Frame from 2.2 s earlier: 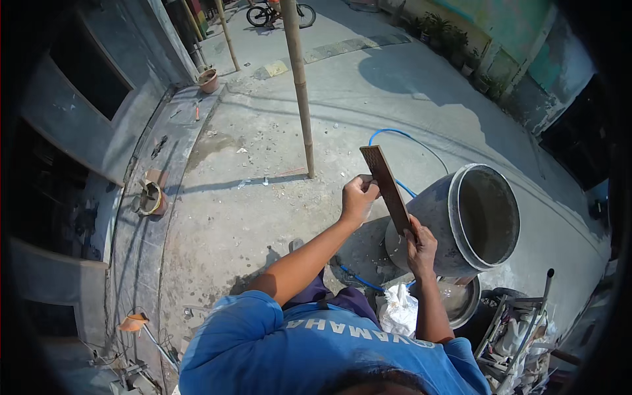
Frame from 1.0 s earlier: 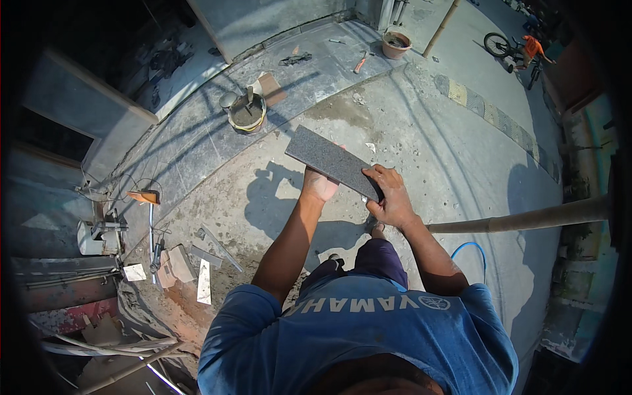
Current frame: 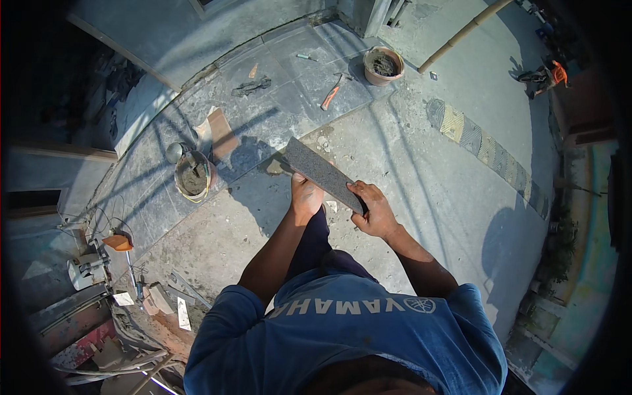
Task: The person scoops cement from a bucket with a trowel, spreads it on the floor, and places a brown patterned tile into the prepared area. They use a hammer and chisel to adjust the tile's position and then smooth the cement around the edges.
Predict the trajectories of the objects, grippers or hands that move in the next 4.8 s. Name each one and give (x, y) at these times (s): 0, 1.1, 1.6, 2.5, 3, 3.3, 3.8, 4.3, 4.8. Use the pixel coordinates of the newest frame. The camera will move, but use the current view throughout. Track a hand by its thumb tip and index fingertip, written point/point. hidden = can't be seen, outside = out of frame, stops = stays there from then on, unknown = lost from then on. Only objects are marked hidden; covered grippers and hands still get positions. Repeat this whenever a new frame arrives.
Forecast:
rectangular tile with brown patterned back: (324, 176) (228, 187) (202, 216) (202, 202) stops
trowel with wooden handle: (195, 169) (195, 169) (204, 164) (186, 157) (200, 161) (194, 147) (197, 180) (195, 153) (203, 178)
left hand: (323, 175)/(320, 164) (242, 200)/(215, 186) (204, 208)/(203, 214) (202, 195)/(205, 199) stops
right hand: (359, 215)/(352, 187) (240, 175)/(229, 179) (207, 162)/(209, 159) (193, 158)/(196, 154) (208, 163)/(210, 157) (201, 147)/(203, 141) (196, 186)/(198, 185) (201, 156)/(201, 150) (204, 185)/(205, 185)

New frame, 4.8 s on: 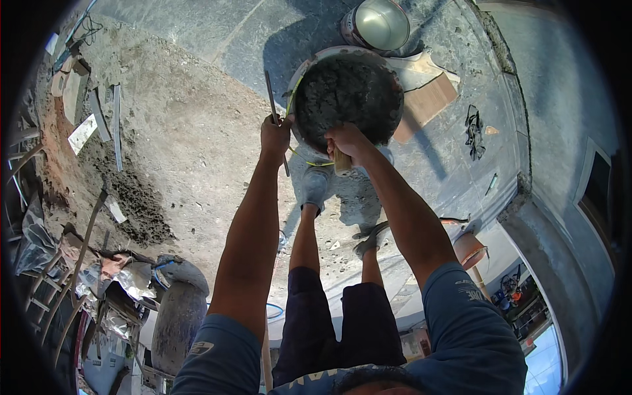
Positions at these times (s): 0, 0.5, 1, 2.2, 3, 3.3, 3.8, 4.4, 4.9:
rectangular tile with brown patterned back: (275, 120) (272, 120) (279, 118) (279, 124) (400, 255) (475, 229) (545, 176) (522, 144) (517, 147)
cement bucket with yellow handle: (346, 103) (346, 103) (346, 103) (376, 103) (528, 217) (537, 191) (533, 190) (522, 182) (517, 177)
trowel with wooden handle: (338, 126) (346, 121) (349, 122) (443, 166) stops
left hand: (293, 116)/(285, 125) (288, 115)/(277, 123) (296, 114)/(283, 121) (291, 113)/(296, 105) (409, 265)/(391, 242) (474, 246)/(466, 227) (541, 191)/(538, 179) (518, 157)/(518, 143) (514, 158)/(514, 148)
right hand: (324, 134)/(327, 141) (341, 116)/(336, 120) (350, 143)/(355, 133) (338, 147)/(342, 153) (529, 221)/(520, 225) (539, 194)/(530, 196) (535, 192)/(529, 194) (521, 196)/(517, 194) (524, 186)/(516, 182)

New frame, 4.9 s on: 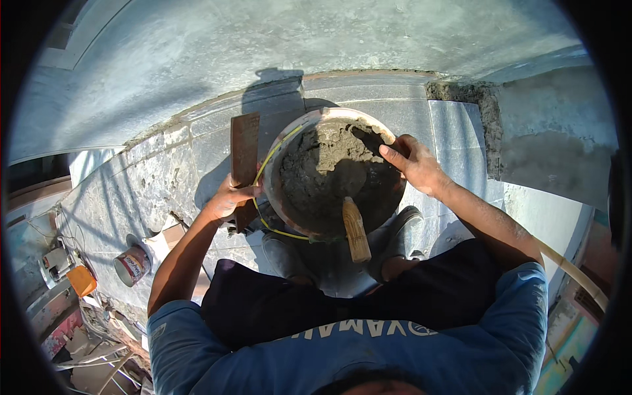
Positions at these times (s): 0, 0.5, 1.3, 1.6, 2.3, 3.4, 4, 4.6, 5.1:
rectangular tile with brown patterned back: (245, 170) (247, 181) (253, 183) (252, 185) (252, 184) (251, 185) (240, 182) (243, 182) (214, 192)
cement bucket with yellow handle: (334, 175) (326, 156) stops
trowel with wooden handle: (349, 202) (354, 165) (339, 191) (331, 196) (383, 152) (321, 200) (362, 194) (329, 200) (361, 192)
left hand: (258, 191)/(260, 167) (267, 198)/(263, 175) (271, 196)/(273, 176) (270, 197)/(273, 178) (270, 197)/(269, 178) (269, 198)/(271, 177) (260, 195)/(259, 173) (265, 193)/(261, 173) (222, 196)/(221, 174)
right hand: (380, 149)/(391, 147) (349, 178)/(379, 160) (333, 215)/(343, 205) (317, 219)/(327, 215) (406, 183)/(405, 167) (312, 223)/(323, 215) (367, 218)/(372, 207) (332, 227)/(336, 214) (381, 229)/(376, 218)

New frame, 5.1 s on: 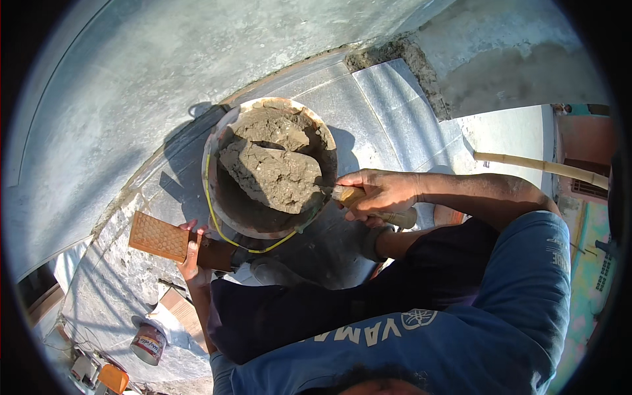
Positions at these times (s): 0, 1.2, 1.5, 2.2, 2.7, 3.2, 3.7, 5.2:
rectangular tile with brown patterned back: (184, 245) (129, 257) (133, 243) (174, 234) (188, 227) (150, 249) (126, 242) (135, 250)
trowel with wooden handle: (316, 188) (387, 77) (386, 79) (331, 158) (295, 208) (361, 160) (375, 78) (363, 93)
left hand: (191, 245)/(183, 226) (155, 257)/(131, 224) (158, 248)/(133, 214) (204, 243)/(190, 220) (213, 235)/(204, 214) (172, 250)/(157, 227) (151, 262)/(125, 229) (171, 251)/(136, 214)
right hand: (348, 214)/(339, 206) (387, 79)/(382, 83) (381, 78)/(377, 82) (355, 181)/(359, 171) (305, 224)/(317, 227) (389, 174)/(380, 182) (359, 83)/(358, 89) (369, 95)/(364, 101)

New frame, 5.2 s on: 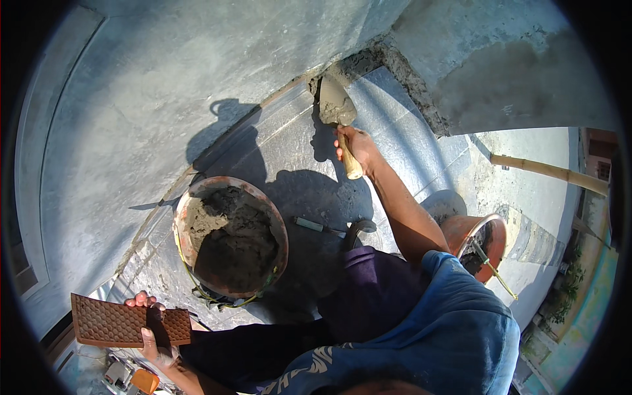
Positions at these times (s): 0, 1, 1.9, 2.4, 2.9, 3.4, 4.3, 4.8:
rectangular tile with brown patterned back: (131, 325) (129, 337) (134, 349) (132, 349) (132, 343) (132, 336) stops
trowel with wooden handle: (340, 122) (356, 125) (261, 238) (272, 236) (401, 149) (400, 96) (386, 98) (355, 118)
left hand: (149, 328)/(130, 296) (145, 341)/(127, 307) (128, 356)/(122, 326) (128, 347)/(123, 326) (122, 338)/(119, 318) (123, 332)/(121, 310) stops
right hand: (346, 124)/(341, 132) (366, 128)/(366, 137) (275, 244)/(279, 237) (291, 238)/(299, 240) (408, 158)/(400, 167) (398, 97)/(397, 107) (390, 93)/(380, 104) (364, 118)/(360, 130)

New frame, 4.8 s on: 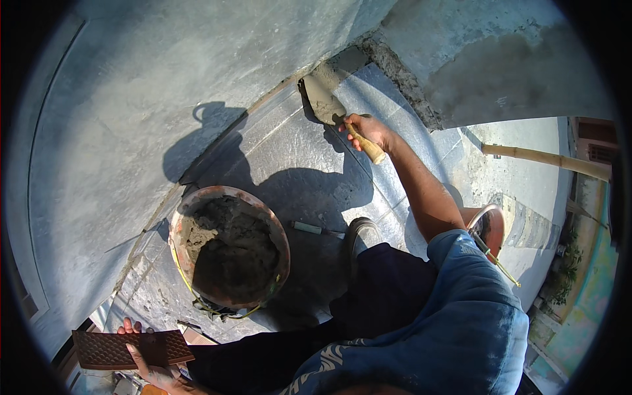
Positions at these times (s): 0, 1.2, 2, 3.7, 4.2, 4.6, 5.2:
trowel with wooden handle: (339, 118) (343, 112) (348, 116) (376, 89) (386, 98) (375, 93) (394, 104)
right hand: (347, 118)/(344, 130) (341, 124)/(351, 124) (343, 127)/(349, 132) (379, 94)/(384, 105) (386, 99)/(383, 110) (379, 92)/(373, 102) (397, 111)/(393, 119)

